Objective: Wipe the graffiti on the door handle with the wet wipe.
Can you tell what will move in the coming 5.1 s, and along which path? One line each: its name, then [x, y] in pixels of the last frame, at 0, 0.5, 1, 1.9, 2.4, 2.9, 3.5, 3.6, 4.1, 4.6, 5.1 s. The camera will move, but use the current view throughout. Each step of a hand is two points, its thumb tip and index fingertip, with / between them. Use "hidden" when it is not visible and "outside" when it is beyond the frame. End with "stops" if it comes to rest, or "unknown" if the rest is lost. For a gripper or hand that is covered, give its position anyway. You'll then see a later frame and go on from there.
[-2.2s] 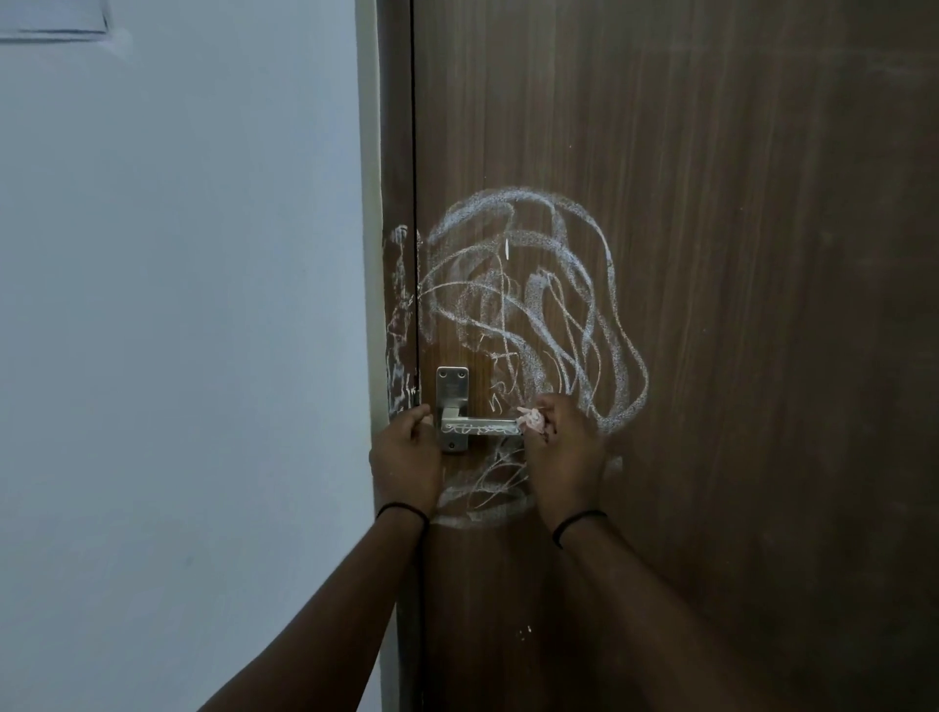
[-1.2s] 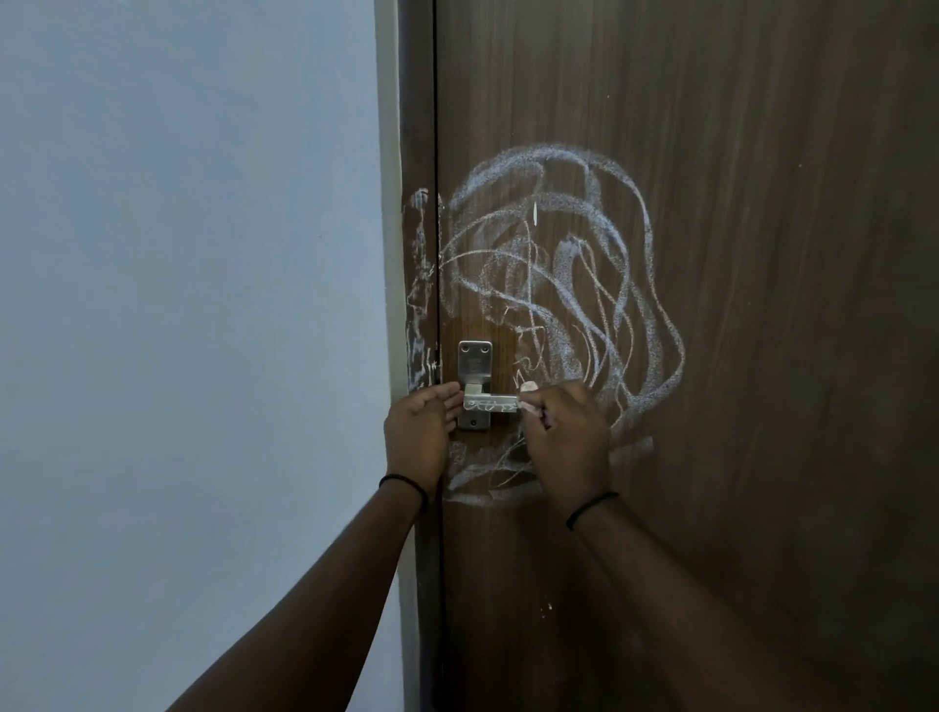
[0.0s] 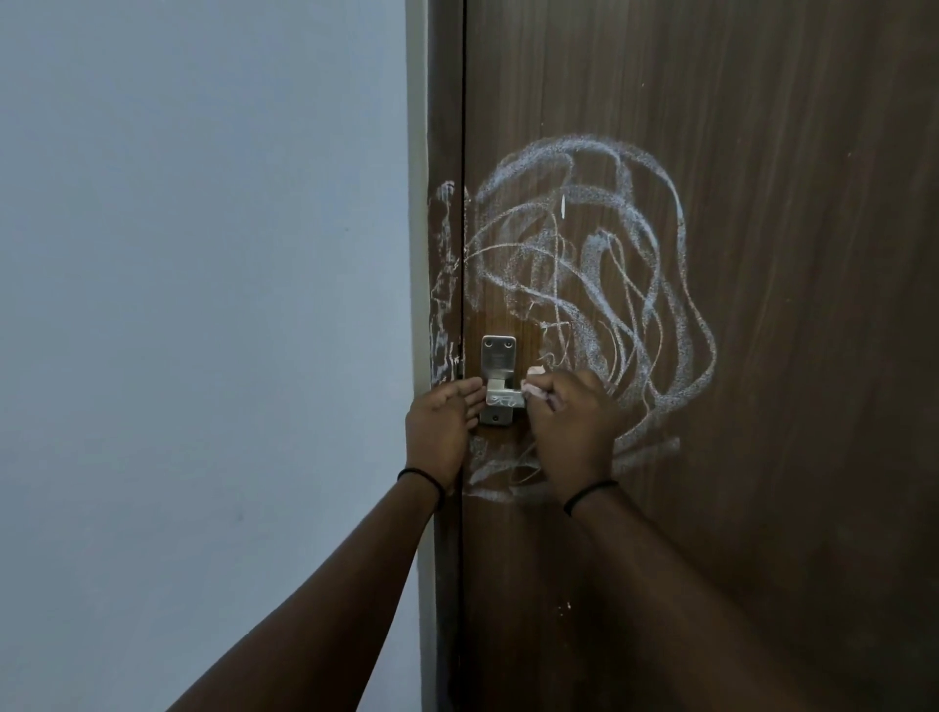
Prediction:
crumpled pale pink wet wipe: [534, 380] [498, 393] [555, 427] [601, 407] [524, 415] [545, 422] [571, 430] [576, 432] [519, 360] [511, 386] [479, 389]
left hand: [460, 396]/[477, 383] [456, 397]/[474, 383] [458, 398]/[476, 381] [463, 396]/[485, 378] [497, 398]/[504, 375] [495, 393]/[489, 381] [494, 393]/[487, 383] [495, 395]/[485, 384] [474, 362]/[480, 368] [497, 368]/[497, 368] [483, 402]/[490, 397]
right hand: [533, 392]/[530, 385] [506, 412]/[499, 404] [558, 441]/[550, 427] [623, 413]/[603, 386] [517, 382]/[521, 402] [511, 383]/[522, 408] [554, 389]/[551, 417] [573, 396]/[564, 440] [518, 364]/[532, 363] [529, 401]/[513, 367] [526, 399]/[509, 391]

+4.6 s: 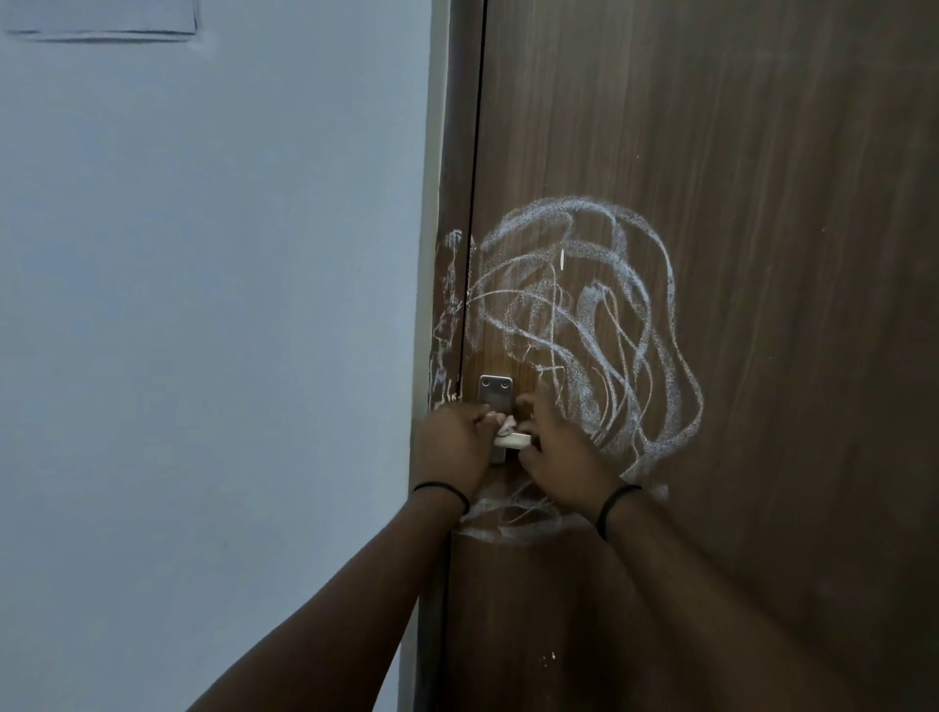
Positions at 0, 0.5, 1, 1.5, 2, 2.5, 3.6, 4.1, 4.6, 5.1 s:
crumpled pale pink wet wipe: [506, 426] [475, 427] [476, 426] [473, 428] [478, 412] [507, 367] [481, 466] [500, 469] [486, 468] [500, 468]
left hand: [494, 408]/[493, 408] [478, 440]/[485, 436] [473, 437]/[489, 434] [473, 444]/[485, 439] [460, 411]/[468, 411] [492, 356]/[491, 362] [480, 473]/[483, 468] [489, 481]/[491, 477] [447, 475]/[457, 465] [447, 472]/[456, 452]
right hand: [523, 442]/[509, 408] [520, 439]/[504, 431] [522, 446]/[508, 437] [522, 447]/[515, 452] [521, 445]/[517, 451] [527, 438]/[534, 446] [556, 444]/[554, 475] [504, 467]/[498, 475] [491, 463]/[492, 482] [499, 464]/[501, 474]

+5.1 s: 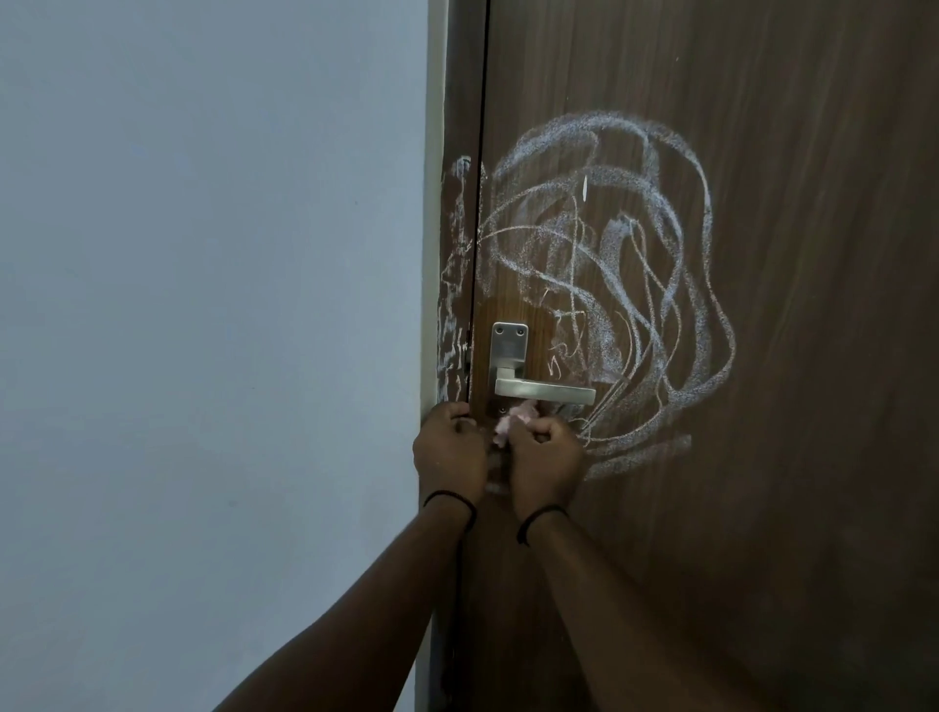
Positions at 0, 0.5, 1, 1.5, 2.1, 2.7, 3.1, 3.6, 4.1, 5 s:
crumpled pale pink wet wipe: [515, 421] [523, 418] [503, 423] [495, 418] [495, 414] [520, 307] [538, 328] [564, 357] [547, 345] [590, 410]
left hand: [459, 426]/[468, 406] [461, 426]/[479, 424] [491, 437]/[507, 446] [470, 416]/[479, 418] [450, 410]/[462, 404] [518, 294]/[518, 296] [558, 337]/[558, 341] [547, 347]/[547, 345] [497, 339]/[512, 343] [498, 348]/[493, 344]
right hand: [514, 417]/[517, 428] [529, 412]/[524, 421] [502, 433]/[496, 432] [504, 416]/[509, 433] [544, 422]/[536, 421] [548, 432]/[540, 433] [564, 428]/[554, 436] [569, 398]/[584, 344] [552, 338]/[547, 343] [592, 408]/[596, 406]

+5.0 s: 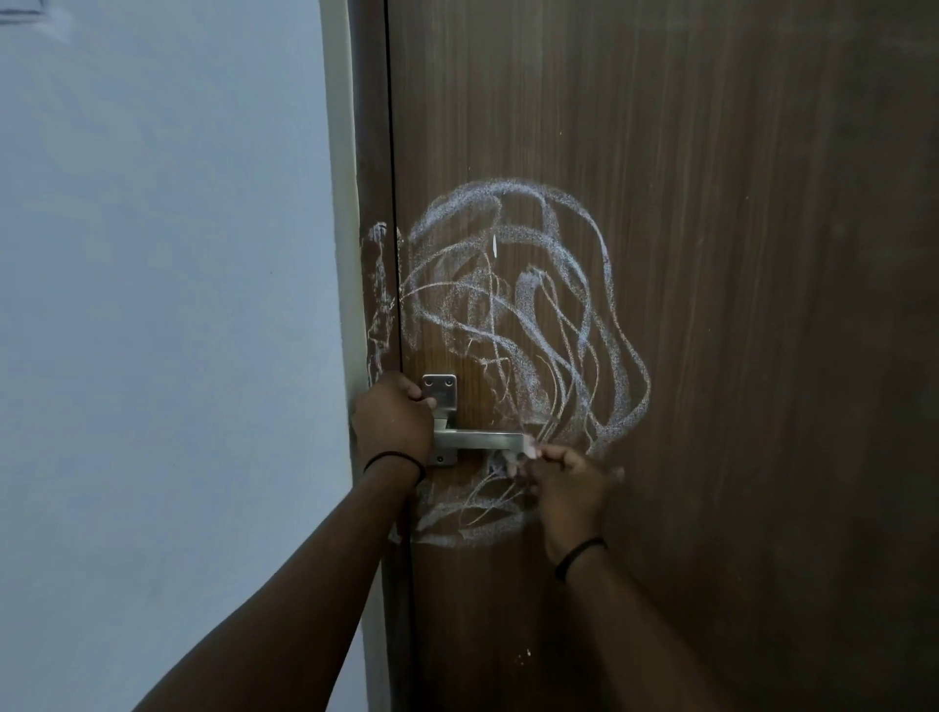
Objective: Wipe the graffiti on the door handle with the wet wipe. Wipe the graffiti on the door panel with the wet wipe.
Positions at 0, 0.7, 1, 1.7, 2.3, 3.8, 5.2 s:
crumpled pale pink wet wipe: [524, 452] [421, 521] [468, 408] [442, 330] [411, 341] [411, 242] [450, 183]
left hand: [430, 399]/[423, 397] [429, 399]/[424, 403] [415, 405]/[427, 401] [447, 424]/[439, 384] [450, 423]/[441, 386] [446, 407]/[444, 374] [454, 332]/[440, 286]
right hand: [525, 450]/[529, 448] [435, 509]/[427, 510] [482, 411]/[476, 400] [456, 325]/[449, 334] [420, 352]/[418, 363] [418, 306]/[411, 256] [437, 255]/[442, 203]

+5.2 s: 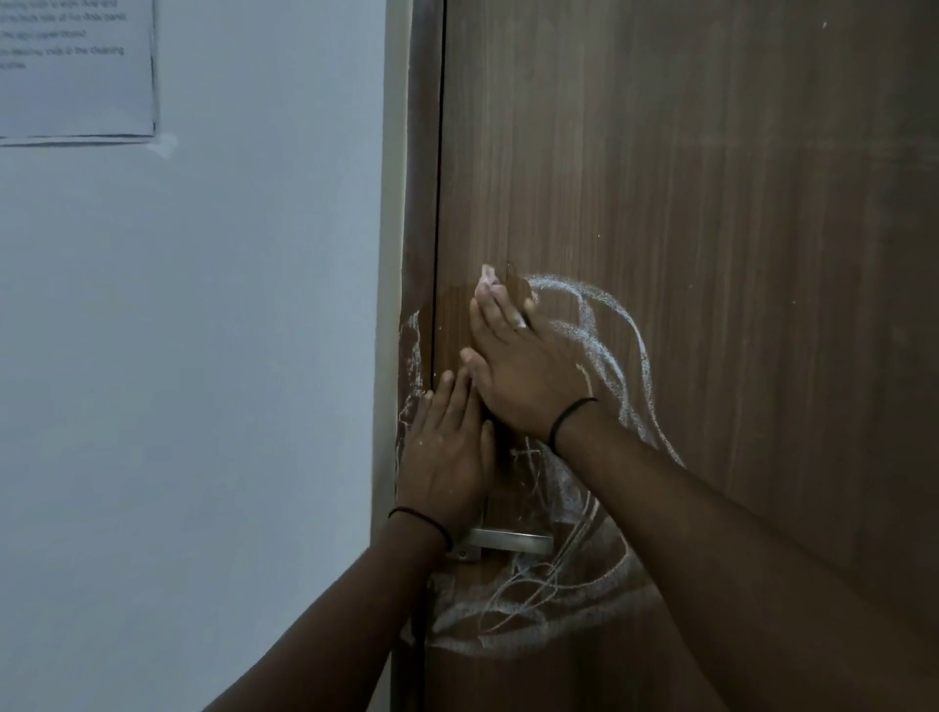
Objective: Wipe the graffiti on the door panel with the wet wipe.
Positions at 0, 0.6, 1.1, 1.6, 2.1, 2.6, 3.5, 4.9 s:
crumpled pale pink wet wipe: [489, 279] [518, 291] [531, 279] [534, 300] [573, 303] [561, 308] [529, 365] [583, 347]
left hand: [484, 421]/[473, 373] [501, 361]/[489, 318] [502, 349]/[493, 302] [501, 349]/[492, 299] [501, 352]/[492, 302] [500, 350]/[490, 300] [509, 354]/[480, 299] [596, 381]/[593, 340]
right hand: [472, 347]/[480, 295] [527, 287]/[524, 307] [537, 278]/[534, 292] [539, 298]/[533, 307] [590, 317]/[597, 319] [582, 310]/[572, 310] [533, 375]/[531, 374] [598, 346]/[586, 357]

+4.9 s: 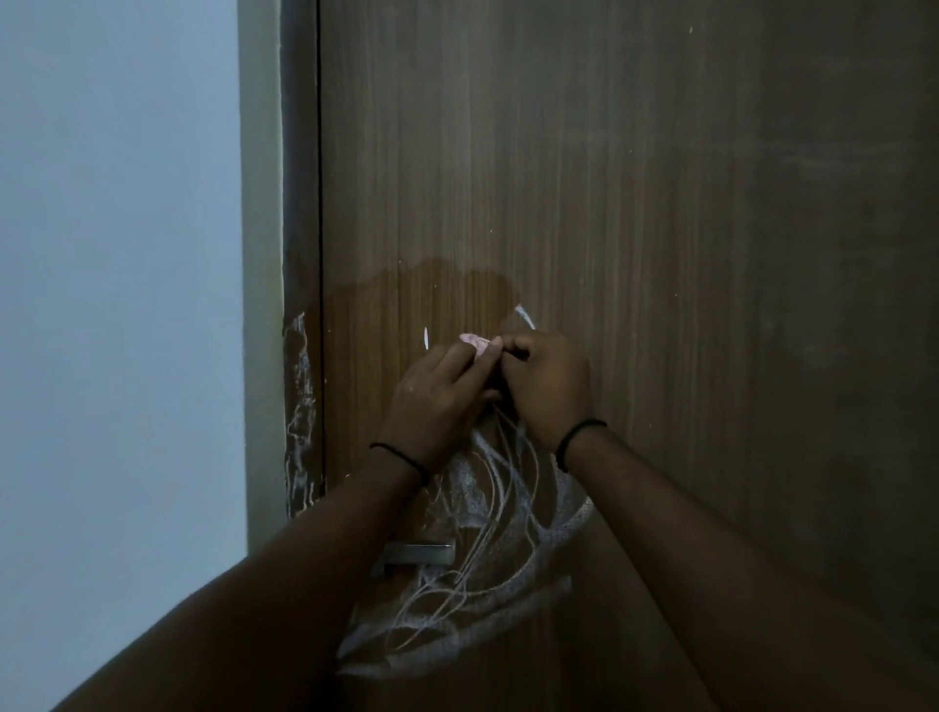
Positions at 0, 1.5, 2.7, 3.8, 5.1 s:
crumpled pale pink wet wipe: [477, 345] [516, 307] [516, 318] [552, 403] [543, 410]
left hand: [491, 380]/[486, 338] [512, 319]/[516, 323] [513, 322]/[518, 328] [540, 409]/[543, 403] [538, 415]/[541, 418]
right hand: [492, 344]/[480, 356] [580, 343]/[596, 291] [593, 345]/[597, 296] [599, 354]/[601, 307] [600, 376]/[607, 325]

